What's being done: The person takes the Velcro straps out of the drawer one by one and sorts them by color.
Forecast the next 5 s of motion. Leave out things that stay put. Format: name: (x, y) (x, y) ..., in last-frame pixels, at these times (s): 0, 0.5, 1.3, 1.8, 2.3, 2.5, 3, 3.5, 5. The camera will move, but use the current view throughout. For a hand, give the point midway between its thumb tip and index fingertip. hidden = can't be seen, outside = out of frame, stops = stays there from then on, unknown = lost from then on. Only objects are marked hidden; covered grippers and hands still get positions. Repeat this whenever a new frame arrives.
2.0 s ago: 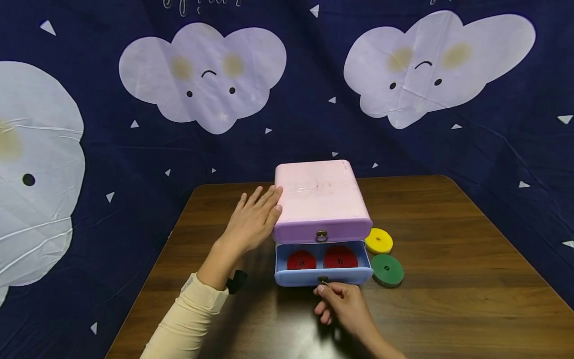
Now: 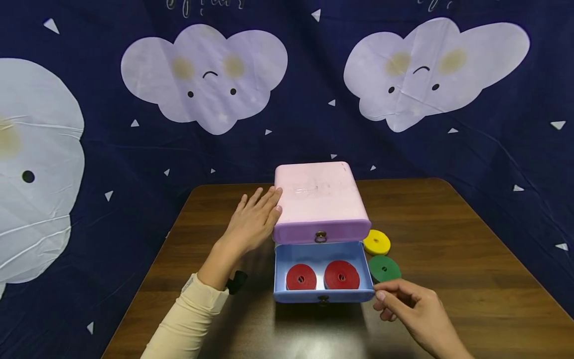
red Velcro roll: (342, 277) (342, 277) (342, 277) (341, 276) (341, 277) (340, 276) (338, 274) (342, 271) (400, 283)
right hand: (377, 292) (379, 270) (348, 271) (343, 278) (340, 280) (339, 278) (337, 279) (342, 275) (398, 288)

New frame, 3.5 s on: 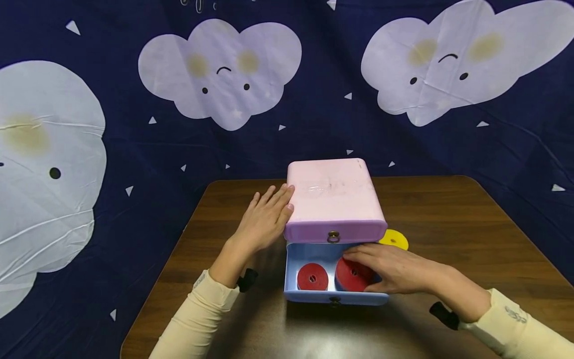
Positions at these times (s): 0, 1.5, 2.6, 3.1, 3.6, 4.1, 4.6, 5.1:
red Velcro roll: (354, 273) (416, 291) (414, 306) (414, 307) (411, 313) stops
right hand: (354, 277) (415, 294) (413, 309) (413, 309) (421, 299) (408, 288) (356, 277) (326, 271)

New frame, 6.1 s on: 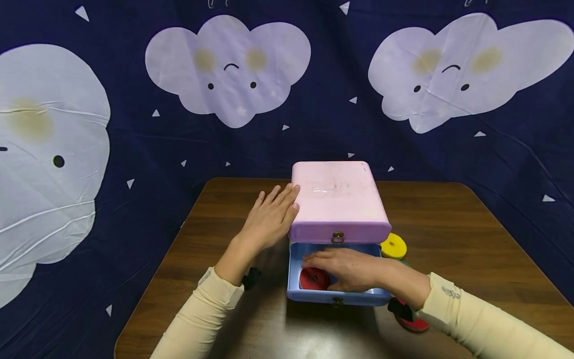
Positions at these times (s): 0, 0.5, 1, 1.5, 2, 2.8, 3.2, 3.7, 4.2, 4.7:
red Velcro roll: (315, 278) (314, 279) (315, 278) (321, 274) (327, 268) (425, 274) (451, 289) (461, 314) (461, 317) (458, 317)
right hand: (314, 280) (311, 281) (310, 282) (318, 276) (328, 269) (425, 277) (451, 289) (461, 313) (460, 315) (455, 317)

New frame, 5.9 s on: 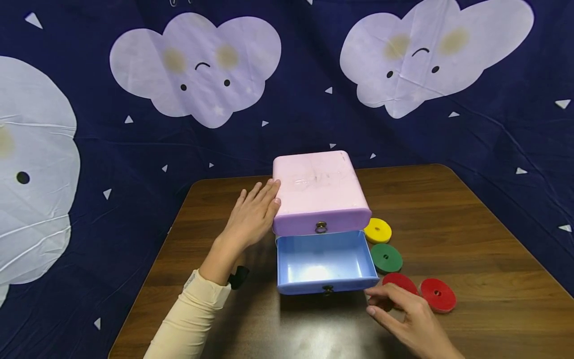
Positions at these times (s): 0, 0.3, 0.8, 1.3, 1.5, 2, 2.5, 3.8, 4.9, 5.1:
blue plastic drawer: (326, 264) (326, 264) (326, 264) (326, 264) (325, 261) (322, 252) (320, 245) stops
right hand: (369, 303) (344, 303) (331, 300) (320, 297) (319, 290) (317, 269) (315, 257) (328, 256) (320, 265) (316, 265)

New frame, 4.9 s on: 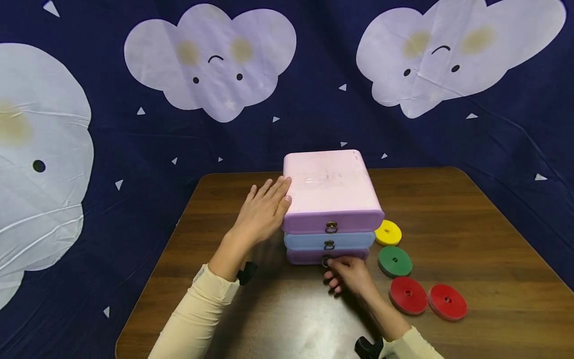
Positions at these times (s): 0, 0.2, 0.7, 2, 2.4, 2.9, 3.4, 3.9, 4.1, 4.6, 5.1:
purple plastic drawer: (326, 256) (327, 256) (327, 257) (332, 274) (332, 279) (333, 284) (333, 289) stops
green Velcro roll: hidden hidden hidden (345, 267) (345, 274) (347, 284) (349, 294) stops
right hand: (328, 266) (324, 265) (324, 267) (328, 296) (329, 305) (331, 320) (332, 331) (355, 327) (370, 309) (369, 280) (356, 286)

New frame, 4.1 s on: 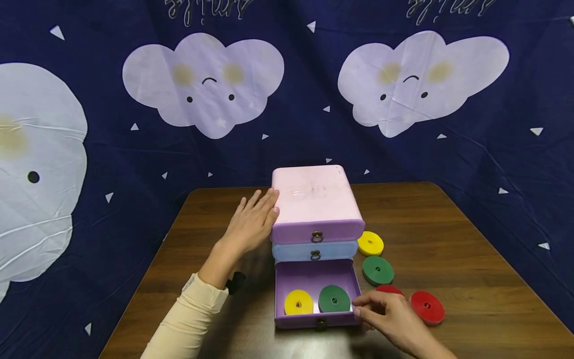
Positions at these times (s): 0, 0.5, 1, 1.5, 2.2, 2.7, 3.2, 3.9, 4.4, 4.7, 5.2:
green Velcro roll: (334, 300) (334, 300) (334, 300) (335, 299) (335, 301) (338, 291) (352, 281) (389, 265) (408, 264) (411, 267) (410, 271)
right hand: (354, 310) (352, 284) (341, 291) (337, 299) (333, 304) (336, 292) (351, 282) (389, 267) (406, 264) (409, 267) (407, 272)

